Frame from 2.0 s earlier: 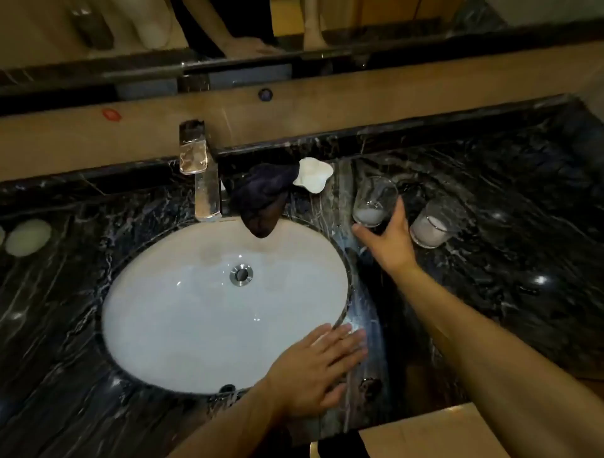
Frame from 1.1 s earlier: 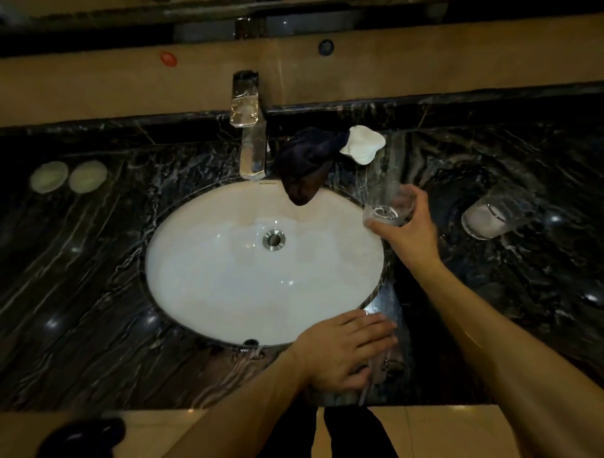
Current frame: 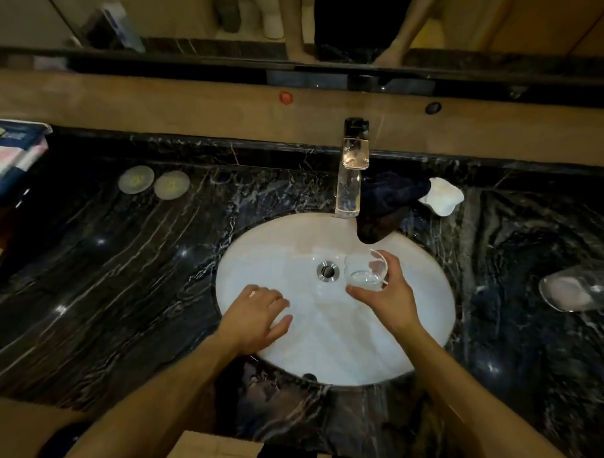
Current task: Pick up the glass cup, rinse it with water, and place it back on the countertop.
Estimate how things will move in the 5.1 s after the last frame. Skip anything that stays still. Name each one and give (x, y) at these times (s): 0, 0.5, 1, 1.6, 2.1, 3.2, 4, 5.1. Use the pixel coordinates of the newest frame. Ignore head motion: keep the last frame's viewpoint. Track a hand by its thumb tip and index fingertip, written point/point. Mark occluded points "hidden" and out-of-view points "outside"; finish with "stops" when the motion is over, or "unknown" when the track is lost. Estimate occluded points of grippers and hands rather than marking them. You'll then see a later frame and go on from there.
clear glass cup: (366, 271) (349, 232) (348, 230) (339, 245) (348, 240) (335, 235) (347, 239) (336, 277)
chrome faucet lever handle: (356, 146) (358, 150) (359, 145) (358, 137) stops
left hand: (289, 315)/(285, 305) (355, 170)/(361, 136) (358, 154)/(357, 136) (359, 145)/(355, 133) (360, 146)/(357, 135) (364, 147)/(358, 137) (317, 211)/(314, 188) (240, 287)/(232, 263)
right hand: (347, 288)/(372, 252) (331, 246)/(356, 213) (332, 246)/(357, 210) (327, 263)/(345, 226) (332, 255)/(355, 222) (322, 250)/(345, 215) (332, 258)/(356, 221) (342, 295)/(341, 255)

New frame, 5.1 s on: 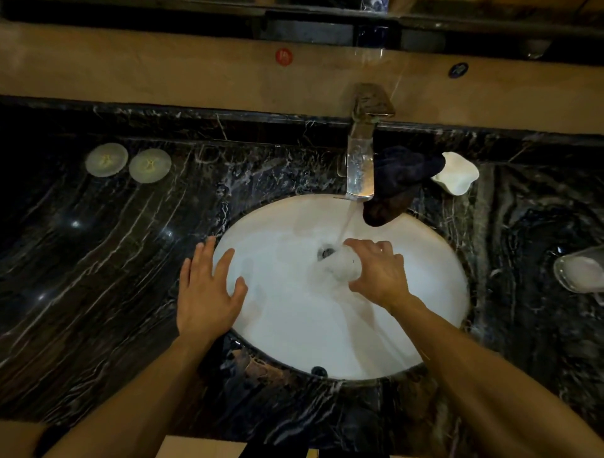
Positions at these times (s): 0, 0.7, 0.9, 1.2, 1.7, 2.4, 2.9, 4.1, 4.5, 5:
clear glass cup: (342, 264) (361, 231) (358, 224) (355, 219) (345, 228) (352, 229) (339, 271) (396, 178) (415, 201) (523, 226)
chrome faucet lever handle: (375, 103) (375, 103) (375, 103) (375, 103) (375, 103) (375, 103) (375, 103) (371, 117) stops
right hand: (348, 282)/(346, 240) (343, 248)/(369, 209) (343, 242)/(369, 203) (338, 236)/(364, 195) (329, 247)/(351, 204) (333, 249)/(356, 209) (339, 249)/(339, 268) (384, 209)/(374, 112) (390, 223)/(436, 160) (492, 224)/(548, 207)

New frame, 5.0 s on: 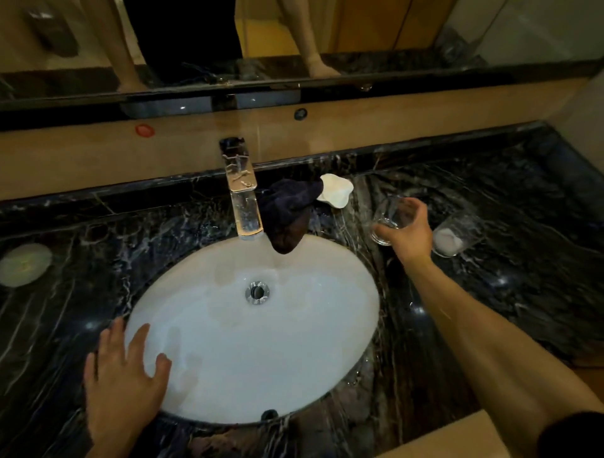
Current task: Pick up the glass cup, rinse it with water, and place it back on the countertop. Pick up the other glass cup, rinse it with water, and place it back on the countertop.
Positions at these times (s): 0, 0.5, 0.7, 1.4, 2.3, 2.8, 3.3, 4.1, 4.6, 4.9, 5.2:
clear glass cup: (456, 236) (456, 236) (456, 236) (456, 236) (447, 236) (412, 264) (311, 271) (258, 253) (251, 250) (256, 250) (265, 257)
chrome faucet lever handle: (238, 167) (238, 167) (238, 167) (238, 167) (238, 167) (238, 167) (238, 167) (238, 167) (243, 169) (238, 153) (238, 151)
left hand: (165, 359)/(145, 333) (162, 359)/(144, 334) (162, 357)/(145, 335) (418, 352)/(416, 323) (428, 351)/(426, 316) (414, 347)/(406, 319) (194, 336)/(178, 317) (196, 235)/(187, 211) (247, 186)/(247, 159) (240, 164)/(239, 154) (241, 165)/(239, 158)
right hand: (370, 224)/(403, 199) (373, 223)/(419, 199) (381, 249)/(409, 231) (454, 311)/(457, 302) (438, 244)/(463, 220) (407, 280)/(419, 242) (302, 299)/(310, 253) (240, 277)/(257, 233) (233, 275)/(250, 237) (240, 274)/(256, 228) (250, 284)/(265, 239)

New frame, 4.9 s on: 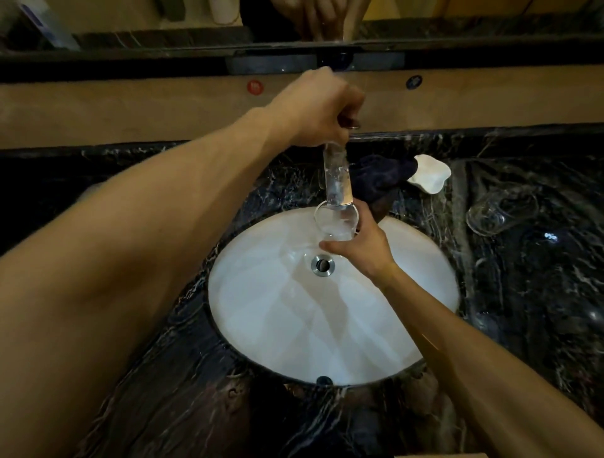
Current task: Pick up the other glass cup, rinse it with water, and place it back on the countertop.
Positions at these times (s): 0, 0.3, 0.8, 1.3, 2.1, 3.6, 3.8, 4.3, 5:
clear glass cup: (336, 222) (343, 231) (342, 230) (331, 234) (340, 236) (366, 249) (372, 249) (346, 232) (336, 231)
left hand: (346, 130)/(346, 119) (348, 130)/(346, 123) (342, 129)/(343, 121) (341, 129)/(344, 119) (237, 257)/(225, 227) (233, 263)/(218, 229) stops
right hand: (321, 242)/(343, 200) (327, 254)/(348, 213) (329, 251)/(349, 211) (320, 257)/(337, 214) (327, 258)/(345, 216) (361, 268)/(349, 233) (368, 267)/(357, 236) (333, 256)/(347, 212) (325, 252)/(339, 209)

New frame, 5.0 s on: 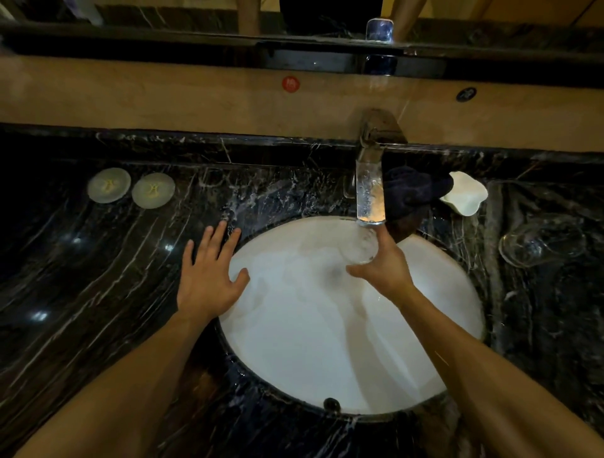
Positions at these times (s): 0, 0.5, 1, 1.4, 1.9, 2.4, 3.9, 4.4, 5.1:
clear glass cup: (359, 246) (357, 253) (354, 249) (354, 245) (342, 258) (354, 250) (386, 272) (403, 275) (585, 358)
chrome faucet lever handle: (384, 129) (384, 129) (384, 129) (384, 129) (384, 129) (384, 129) (384, 129) (382, 145) (384, 144)
left hand: (244, 269)/(233, 230) (244, 270)/(233, 232) (244, 269)/(234, 231) (244, 269)/(233, 231) (244, 270)/(234, 231) (244, 270)/(234, 232) (327, 191)/(320, 158) (370, 168)/(393, 149) (488, 379)/(486, 348)
right hand: (344, 267)/(364, 222) (341, 275)/(362, 234) (343, 272)/(359, 229) (339, 266)/(360, 224) (329, 278)/(345, 231) (343, 265)/(364, 227) (364, 288)/(394, 249) (378, 297)/(410, 253) (536, 366)/(601, 339)

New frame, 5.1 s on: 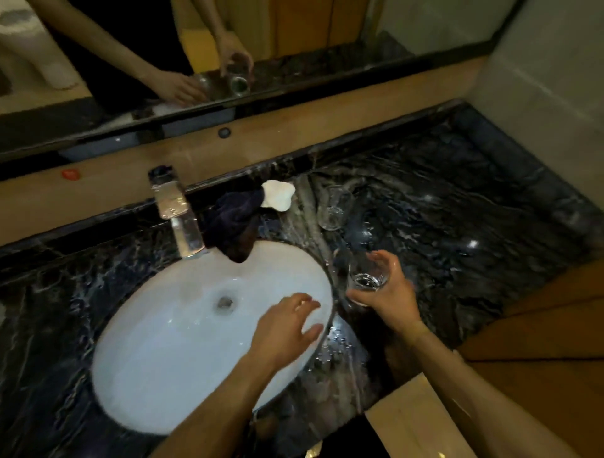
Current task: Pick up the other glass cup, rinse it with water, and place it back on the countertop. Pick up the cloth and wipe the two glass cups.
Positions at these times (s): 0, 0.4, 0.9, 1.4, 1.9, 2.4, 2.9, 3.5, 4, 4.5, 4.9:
clear glass cup: (367, 274) (403, 257) (399, 249) (396, 251) (404, 244) (431, 256) (420, 276) (418, 254) (417, 224) (418, 231) (445, 241)
dark navy cloth: (234, 223) (234, 223) (234, 223) (242, 222) (294, 205) (440, 235) (418, 279) (418, 259) (424, 225) (425, 234) (449, 244)
left hand: (325, 322)/(323, 300) (363, 332)/(354, 296) (272, 229)/(253, 201) (241, 227)/(228, 203) (289, 206)/(284, 190) (434, 270)/(429, 242) (420, 307)/(411, 281) (426, 273)/(416, 271) (438, 240)/(429, 239) (424, 251)/(411, 241) (448, 269)/(434, 255)
right hand: (346, 296)/(370, 257) (383, 282)/(401, 242) (384, 274)/(394, 231) (382, 275)/(393, 235) (392, 270)/(395, 228) (412, 278)/(412, 236) (426, 304)/(394, 258) (416, 277)/(395, 230) (420, 237)/(414, 203) (410, 255)/(404, 214) (454, 276)/(411, 237)

